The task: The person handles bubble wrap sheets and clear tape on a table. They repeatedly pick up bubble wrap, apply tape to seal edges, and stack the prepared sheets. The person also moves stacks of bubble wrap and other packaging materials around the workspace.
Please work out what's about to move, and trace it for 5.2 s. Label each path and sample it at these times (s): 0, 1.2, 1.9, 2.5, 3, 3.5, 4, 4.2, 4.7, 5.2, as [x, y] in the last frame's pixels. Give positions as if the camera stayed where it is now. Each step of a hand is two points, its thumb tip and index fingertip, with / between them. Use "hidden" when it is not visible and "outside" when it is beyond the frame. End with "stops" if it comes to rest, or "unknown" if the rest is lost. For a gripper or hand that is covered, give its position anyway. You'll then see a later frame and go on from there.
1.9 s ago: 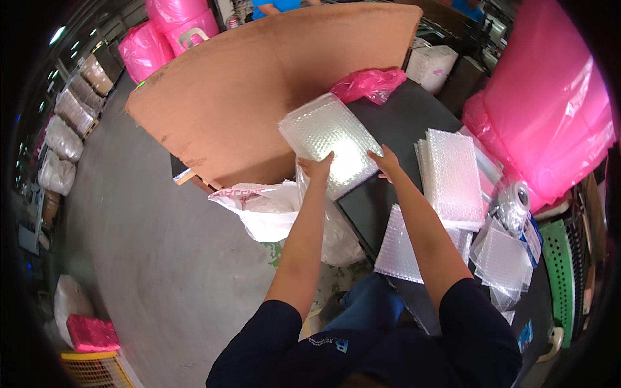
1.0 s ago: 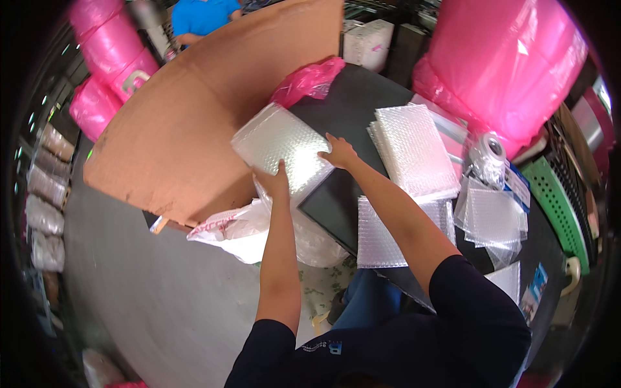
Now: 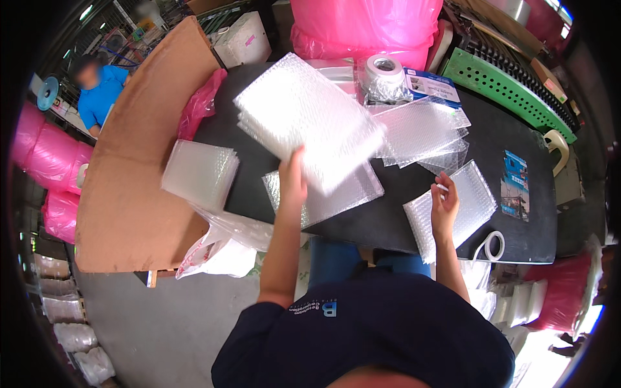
stack of bubble wrap bags: [309, 121] [371, 150] [421, 154] [417, 155] [381, 174] [345, 114] [326, 180] [313, 193] [315, 200] [312, 188]
left hand: [302, 150]/[303, 148] [378, 201]/[341, 173] [406, 225]/[398, 194] [405, 222]/[386, 192] [353, 210]/[322, 186] [298, 212]/[282, 206] [254, 211]/[276, 195] [286, 205]/[287, 190] [316, 210]/[294, 216] [285, 243]/[229, 224]
right hand: [433, 185]/[441, 173] [396, 163]/[377, 153] [403, 176]/[383, 157] [404, 178]/[387, 163] [410, 180]/[408, 153] [378, 138]/[390, 113] [339, 144]/[335, 135] [332, 147]/[323, 143] [327, 183]/[336, 158] [348, 192]/[321, 146]

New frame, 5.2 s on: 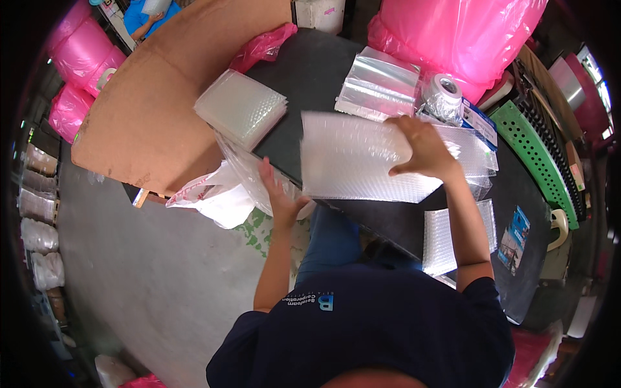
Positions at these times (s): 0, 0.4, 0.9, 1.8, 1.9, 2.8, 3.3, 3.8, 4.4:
stack of bubble wrap bags: [364, 158] [367, 174] [376, 175] [336, 180] [330, 158] [233, 93] [231, 102] [229, 101] [229, 97]
left hand: [315, 201]/[262, 163] [334, 201]/[325, 167] [333, 199]/[323, 178] [268, 173]/[283, 168] [240, 177]/[268, 164] [208, 89]/[217, 92] [208, 96]/[217, 100] [205, 97]/[213, 103] [257, 116]/[232, 86]
right hand: [395, 175]/[388, 125] [414, 177]/[426, 140] [456, 171]/[434, 162] [396, 182]/[388, 171] [394, 176]/[384, 167] [479, 214]/[483, 204] [482, 238]/[487, 236] [479, 236]/[486, 233] [452, 201]/[464, 188]

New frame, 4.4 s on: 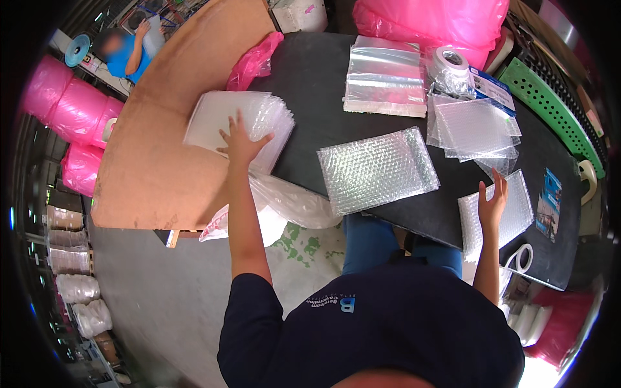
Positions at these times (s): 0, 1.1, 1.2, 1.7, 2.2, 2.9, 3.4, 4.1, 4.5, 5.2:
stack of bubble wrap bags: [269, 155] [269, 155] [269, 155] [269, 155] [269, 155] [269, 155] [269, 155] [256, 131] [268, 104] [297, 60]
stack of bubble wrap bags: [238, 126] [238, 126] [238, 126] [238, 126] [238, 126] [238, 126] [238, 126] [233, 120] [249, 93] [286, 46]
thin stack of taped bubble wrap bags: [498, 213] [512, 215] [529, 206] [523, 224] [456, 217] [332, 47] [313, 71] [383, 158] [385, 161] [384, 167]
left hand: [268, 136]/[234, 112] [479, 214]/[473, 189] [483, 218]/[483, 187] [479, 225]/[482, 205] [410, 223]/[413, 191] [304, 155]/[302, 158] [308, 157]/[306, 161] [225, 129]/[234, 141] [241, 100]/[250, 113] [285, 50]/[275, 71]
right hand: [484, 184]/[494, 168] [505, 234]/[505, 229] [510, 237]/[519, 228] [525, 251]/[543, 228] [495, 243]/[491, 214] [369, 74]/[367, 74] [346, 76]/[347, 72] [433, 171]/[432, 161] [426, 177]/[428, 169] [422, 185]/[424, 177]

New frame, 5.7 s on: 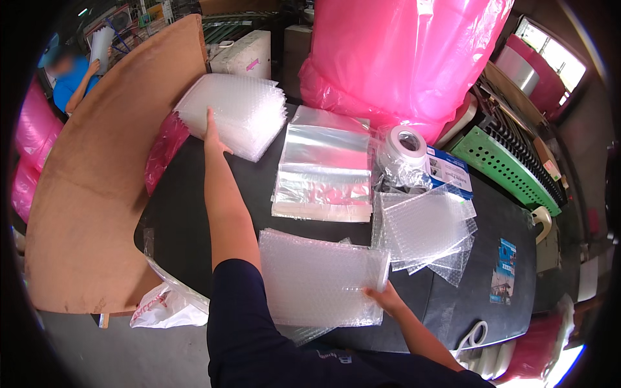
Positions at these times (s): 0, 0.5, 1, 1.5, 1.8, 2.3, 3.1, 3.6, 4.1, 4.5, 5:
thin stack of taped bubble wrap bags: [322, 279] [317, 277] [208, 187] [202, 175] stops
thin white tape roll: [476, 334] [476, 334] [476, 334] [476, 334] [476, 334] [476, 334] [472, 332] [488, 341] [454, 372] hidden hidden
single clear bubble wrap bag: hidden hidden hidden hidden hidden hidden [409, 207] [372, 311] [380, 316] stops
left hand: [212, 108]/[209, 133] [238, 250]/[233, 236] [238, 261]/[224, 249] [233, 264]/[218, 253] [232, 260]/[217, 249] [223, 254]/[209, 244] [395, 234]/[409, 219] [342, 353]/[352, 343] [422, 314]/[423, 312] [413, 274]/[413, 268] [409, 271]/[410, 260]
right hand: [363, 289]/[365, 280] [366, 284]/[366, 273] [266, 181]/[264, 182] [232, 173]/[248, 177] [312, 232]/[322, 214] [382, 337]/[395, 316] [472, 332]/[478, 312] [490, 335]/[490, 331] [452, 368]/[456, 361] [423, 357]/[423, 344] [420, 349]/[417, 339]

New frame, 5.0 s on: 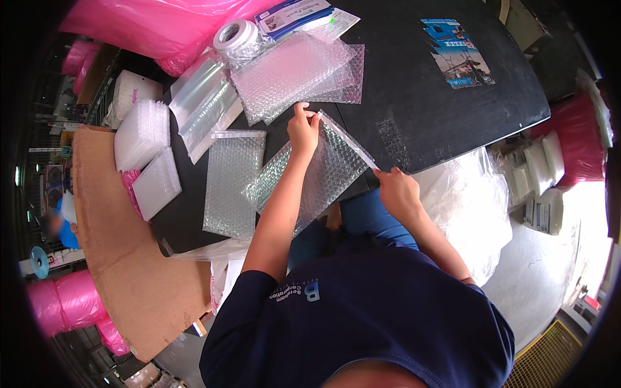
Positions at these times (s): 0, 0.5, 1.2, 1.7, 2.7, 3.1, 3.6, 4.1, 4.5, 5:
thin white tape roll: hidden hidden [409, 150] [409, 143] [409, 143] [423, 138] [476, 161] [443, 144] [419, 185] hidden
single clear bubble wrap bag: hidden hidden hidden hidden [282, 74] [282, 74] [291, 68] [323, 168] stops
left hand: [318, 115]/[307, 106] [319, 114]/[311, 108] [360, 144]/[353, 142] [367, 146]/[357, 138] [323, 171]/[287, 147] [318, 132]/[301, 118] [286, 82]/[286, 64] [357, 180]/[351, 176] [359, 137]/[362, 132] [349, 114]/[351, 107]
right hand: [386, 182]/[378, 172] [383, 175]/[381, 176] [404, 136]/[397, 128] [375, 151]/[373, 150] [411, 122]/[406, 105] [432, 128]/[433, 122] [487, 163]/[492, 158] [461, 145]/[464, 132] [424, 185]/[426, 170] [403, 201]/[398, 186]

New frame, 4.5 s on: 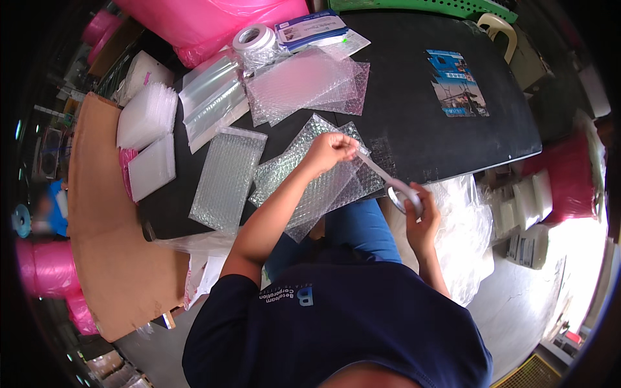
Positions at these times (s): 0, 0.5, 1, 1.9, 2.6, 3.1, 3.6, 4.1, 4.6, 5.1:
thin white tape roll: [405, 198] hidden hidden hidden [415, 160] [415, 160] [415, 160] [415, 160] [414, 162] [407, 165]
single clear bubble wrap bag: [318, 177] [318, 177] [318, 177] [316, 178] [297, 166] [297, 169] [299, 164] [300, 165] [296, 171] [296, 171]
left hand: [354, 149]/[357, 146] [348, 128]/[350, 123] [350, 127]/[350, 121] [376, 175]/[370, 164] [360, 149]/[359, 147] [361, 152]/[359, 145] [363, 151]/[359, 142] [366, 150]/[360, 142] [398, 175]/[394, 151] [401, 163]/[396, 157]
right hand: [409, 200]/[413, 186] [388, 215]/[385, 200] [390, 211]/[387, 199] [384, 216]/[386, 204] [385, 149]/[383, 143] [370, 156]/[370, 155] [371, 151]/[372, 150] [382, 140]/[382, 138] [402, 149]/[400, 139] [436, 144]/[412, 135]

